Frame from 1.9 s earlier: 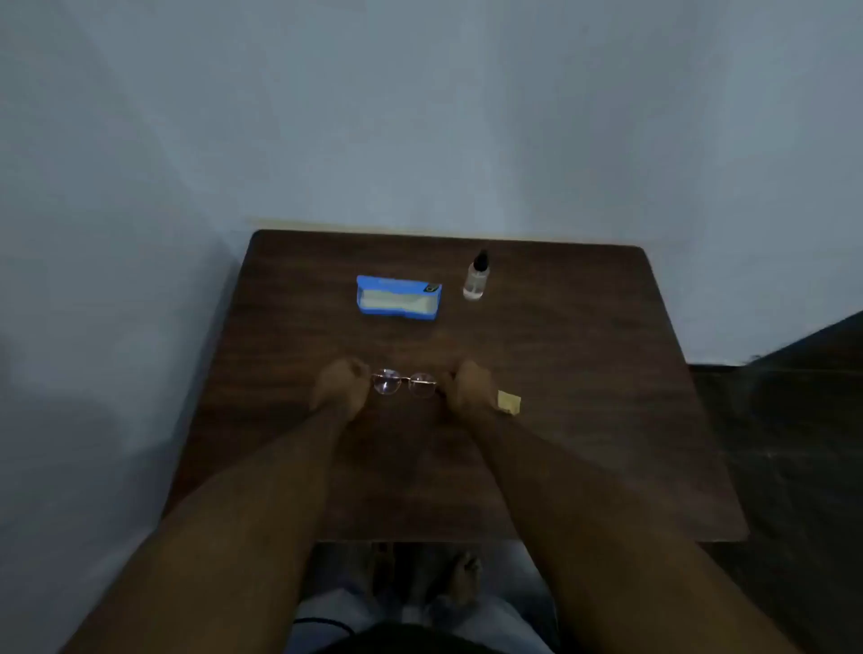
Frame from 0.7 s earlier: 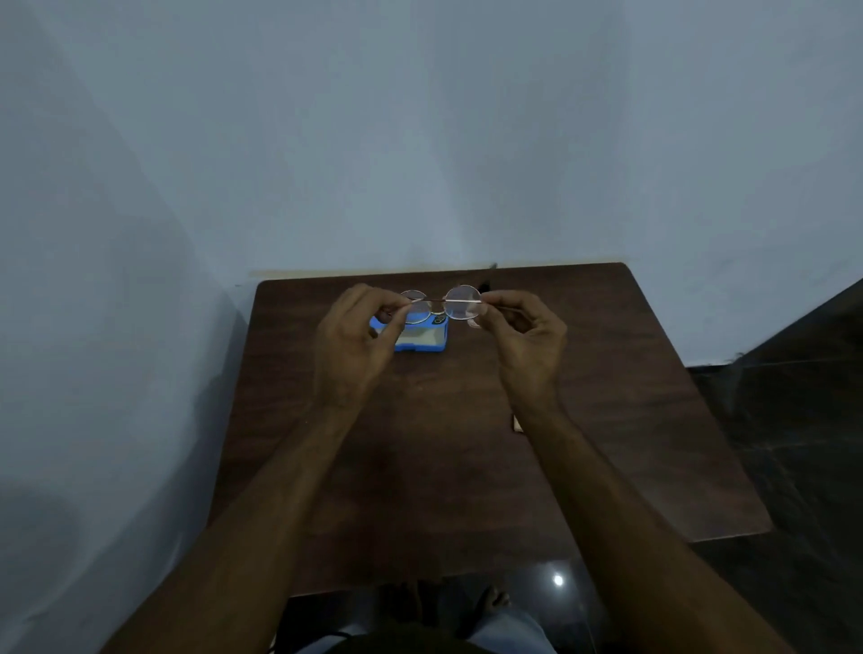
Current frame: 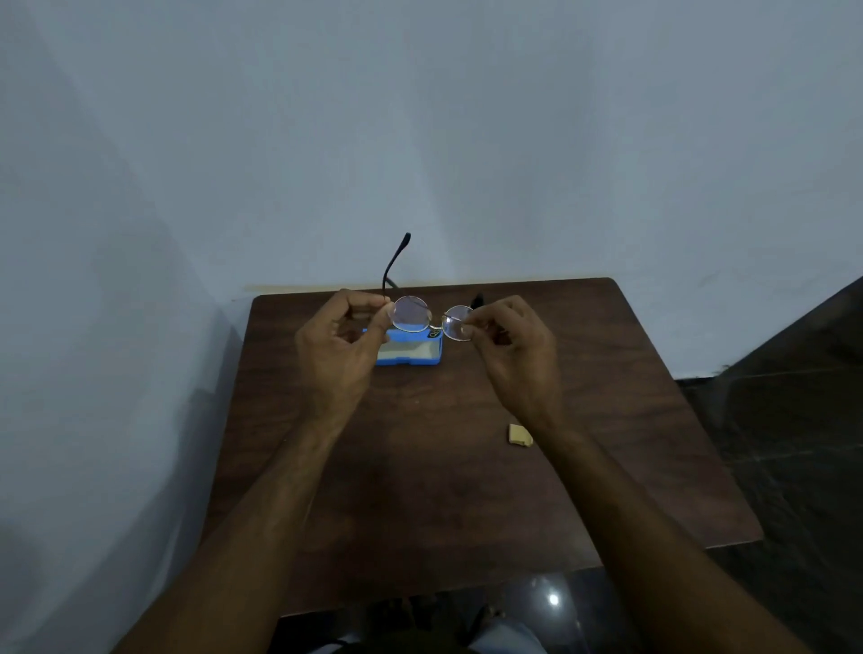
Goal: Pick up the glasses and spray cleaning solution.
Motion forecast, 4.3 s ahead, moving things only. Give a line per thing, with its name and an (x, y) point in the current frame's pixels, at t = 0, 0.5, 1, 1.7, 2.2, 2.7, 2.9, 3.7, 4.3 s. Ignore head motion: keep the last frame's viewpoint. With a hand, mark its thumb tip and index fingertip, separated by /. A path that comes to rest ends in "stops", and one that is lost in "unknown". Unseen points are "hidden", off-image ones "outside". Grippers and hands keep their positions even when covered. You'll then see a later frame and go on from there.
round wire-frame glasses: (436, 321) (423, 308) (431, 296) (421, 324) (432, 323) (403, 311) (384, 313) (380, 323) (377, 333)
clear spray bottle with black cap: (473, 314) (473, 314) (473, 314) (473, 314) (473, 316) (475, 318) (487, 321) (442, 330) (434, 331)
left hand: (390, 305)/(382, 301) (366, 277)/(359, 269) (364, 298)/(378, 286) (377, 321)/(382, 316) (392, 323)/(393, 319) (364, 318)/(365, 312) (342, 323)/(344, 316) (332, 327)/(335, 319) (330, 338)/(332, 329)
right hand: (467, 329)/(469, 324) (485, 296)/(487, 291) (485, 284)/(484, 277) (498, 328)/(503, 313) (466, 325)/(485, 298) (474, 313)/(476, 299) (482, 309)/(469, 305) (431, 341)/(425, 295) (424, 343)/(419, 294)

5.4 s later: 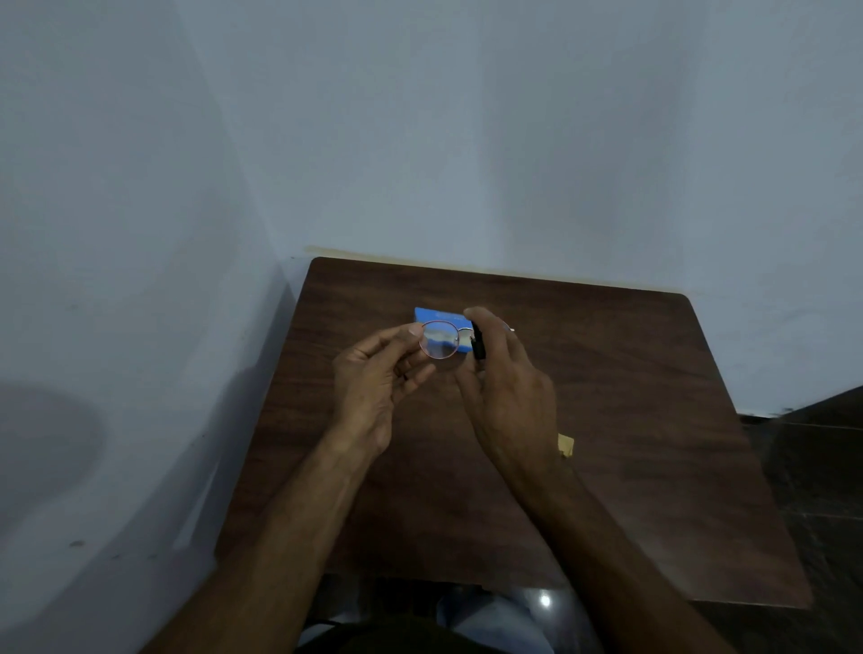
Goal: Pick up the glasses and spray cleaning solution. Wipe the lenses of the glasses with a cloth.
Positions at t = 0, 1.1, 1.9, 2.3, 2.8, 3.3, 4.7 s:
round wire-frame glasses: (458, 336) (464, 364) (470, 363) (472, 362) (466, 343) (473, 337) (491, 279)
clear spray bottle with black cap: (479, 353) (563, 372) (561, 382) stops
small folded yellow cloth: (565, 445) (565, 445) (565, 445) (550, 442) (542, 409) (494, 325) (526, 266)
left hand: (418, 334)/(422, 328) (419, 362)/(423, 354) (428, 363)/(429, 357) (430, 358)/(433, 351) (425, 344)/(427, 336) (431, 338)/(429, 329) (434, 286)/(432, 275)
right hand: (467, 356)/(473, 313) (560, 358)/(567, 352) (564, 397)/(593, 386) (554, 453)/(550, 446) (541, 410)/(548, 402) (500, 331)/(500, 321) (541, 274)/(543, 251)

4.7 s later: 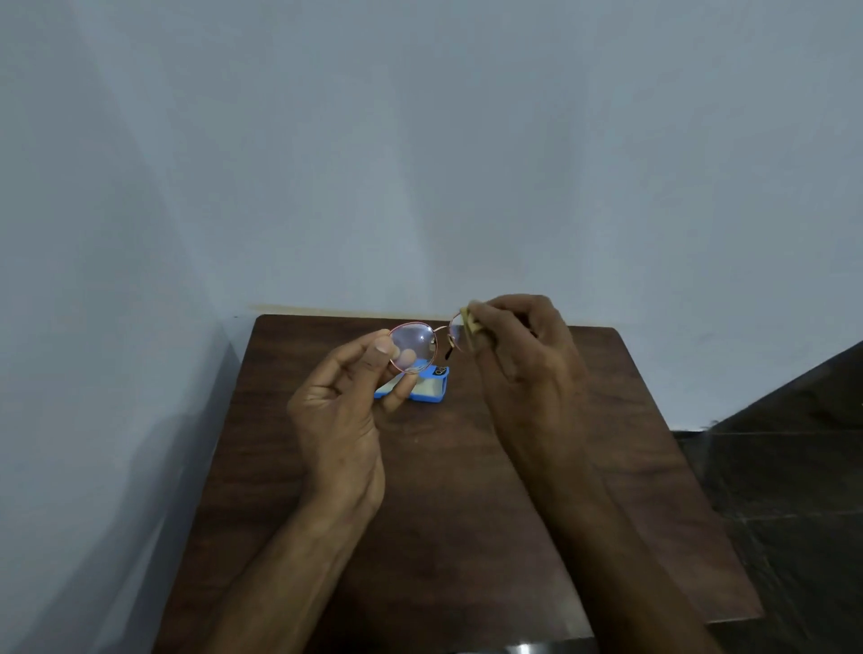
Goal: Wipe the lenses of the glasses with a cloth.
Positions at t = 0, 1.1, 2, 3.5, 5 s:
round wire-frame glasses: (440, 338) (482, 336) (628, 325) (473, 300) (513, 269)
small folded yellow cloth: (471, 324) (503, 322) (631, 354) (501, 316) (550, 254)
left hand: (385, 348)/(383, 338) (460, 342)/(465, 334) (563, 349)/(588, 348) (410, 319)/(404, 305) (457, 283)/(448, 271)
right hand: (485, 330)/(485, 309) (515, 329)/(505, 313) (623, 357)/(614, 347) (516, 332)/(506, 317) (554, 261)/(544, 251)

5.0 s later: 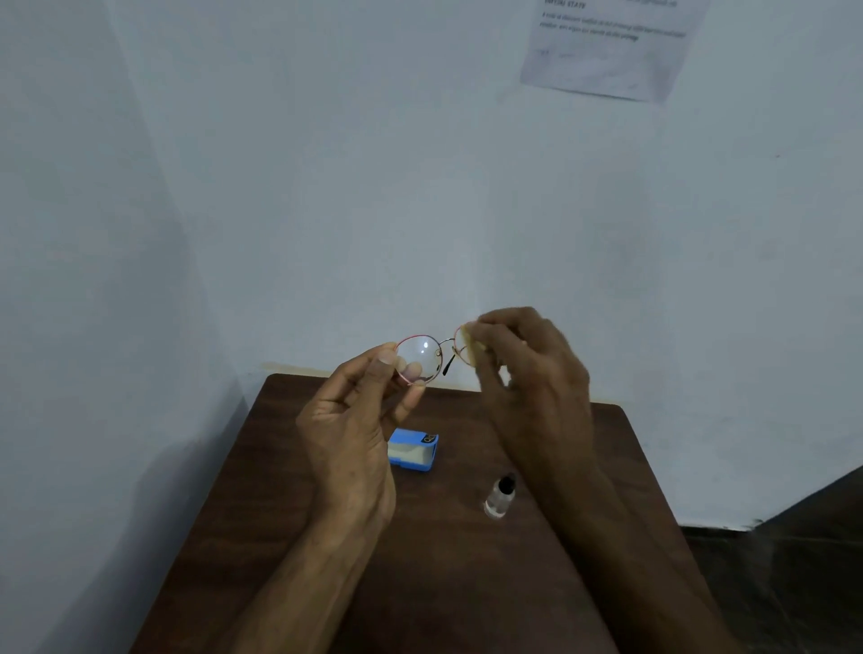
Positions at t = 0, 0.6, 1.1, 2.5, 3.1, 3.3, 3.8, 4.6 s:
round wire-frame glasses: (444, 351) (473, 347) (474, 349) (421, 343) (407, 351) (406, 331) (389, 349) (411, 339)
small folded yellow cloth: (471, 340) (505, 329) (502, 352) (463, 342) (424, 339) (393, 369) (408, 339) (398, 370)
left hand: (389, 362)/(389, 350) (418, 361)/(416, 350) (427, 357)/(424, 348) (366, 362)/(366, 350) (363, 366)/(364, 354) (358, 361)/(359, 349) (362, 363)/(364, 352) (359, 367)/(363, 358)
right hand: (487, 344)/(478, 335) (519, 332)/(511, 321) (512, 354)/(501, 345) (468, 339)/(467, 341) (425, 335)/(425, 334) (382, 367)/(380, 364) (408, 336)/(404, 337) (402, 366)/(405, 369)

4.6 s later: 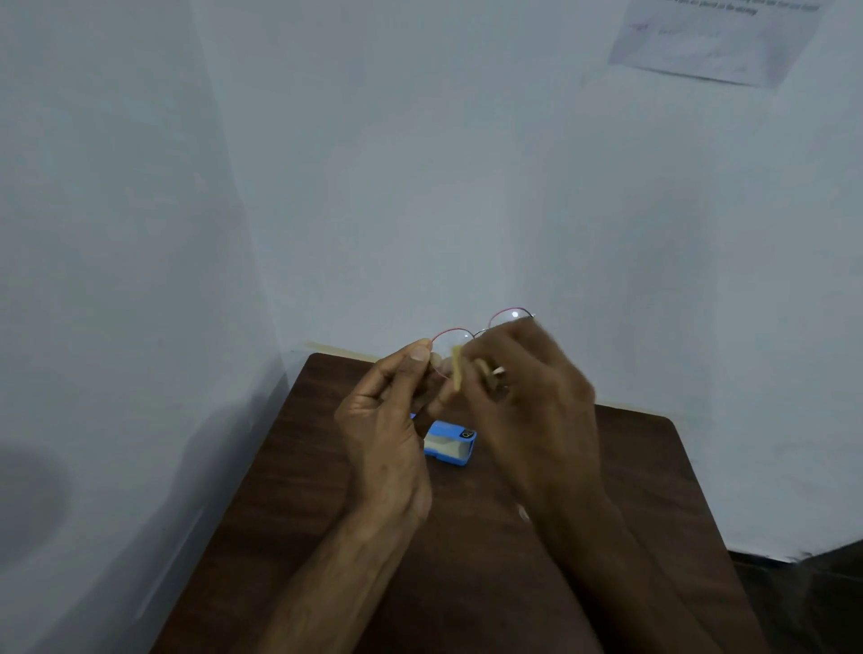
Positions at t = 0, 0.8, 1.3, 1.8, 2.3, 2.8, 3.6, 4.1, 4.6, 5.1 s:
round wire-frame glasses: (479, 336) (481, 340) (460, 350) (476, 353) (494, 353) (499, 352) (477, 367) (505, 342) (535, 322) (483, 335)
small folded yellow cloth: (465, 368) (458, 351) (479, 352) (462, 363) (533, 352) (550, 335) (498, 358) (488, 390) (450, 357) (531, 315)
left hand: (422, 360)/(427, 351) (434, 363)/(432, 350) (431, 362)/(428, 348) (436, 366)/(434, 354) (433, 371)/(429, 356) (435, 376)/(435, 359) (447, 376)/(450, 363) (437, 370)/(441, 356) (430, 355)/(435, 345) (416, 355)/(417, 338)
right hand: (469, 363)/(473, 367) (462, 347)/(459, 346) (490, 347)/(489, 349) (479, 362)/(474, 361) (542, 349)/(538, 352) (564, 333)/(557, 331) (513, 357)/(507, 355) (500, 385)/(498, 389) (476, 359)/(463, 356) (547, 314)/(537, 314)

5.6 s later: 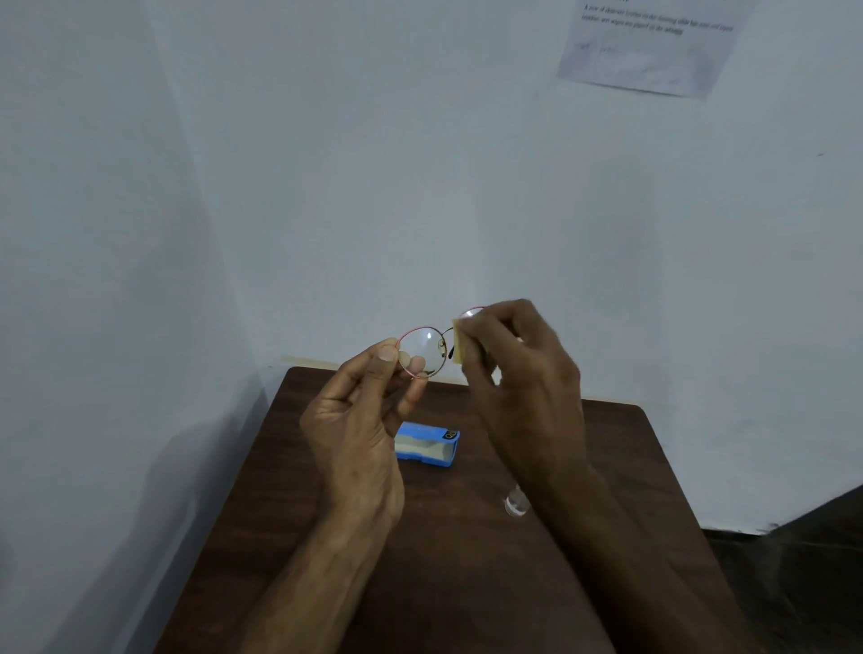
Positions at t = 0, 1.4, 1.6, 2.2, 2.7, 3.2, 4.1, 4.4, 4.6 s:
round wire-frame glasses: (446, 340) (477, 345) (485, 349) (495, 343) (495, 347) (459, 355) (475, 344) (467, 356) (464, 394)
small folded yellow cloth: (461, 341) (530, 328) (519, 340) (523, 361) (513, 345) (484, 360) (451, 391) (487, 433) (487, 542)
left hand: (391, 359)/(390, 346) (418, 367)/(415, 352) (426, 369)/(422, 353) (432, 363)/(431, 352) (444, 359)/(439, 347) (433, 365)/(428, 352) (416, 367)/(419, 357) (410, 374)/(413, 366) (410, 405)/(411, 397)
right hand: (477, 340)/(471, 340) (541, 327)/(536, 325) (524, 329)/(518, 330) (537, 355)/(533, 358) (525, 338)/(521, 340) (487, 358)/(485, 348) (465, 384)/(462, 378) (491, 435)/(491, 429) (492, 537)/(489, 537)

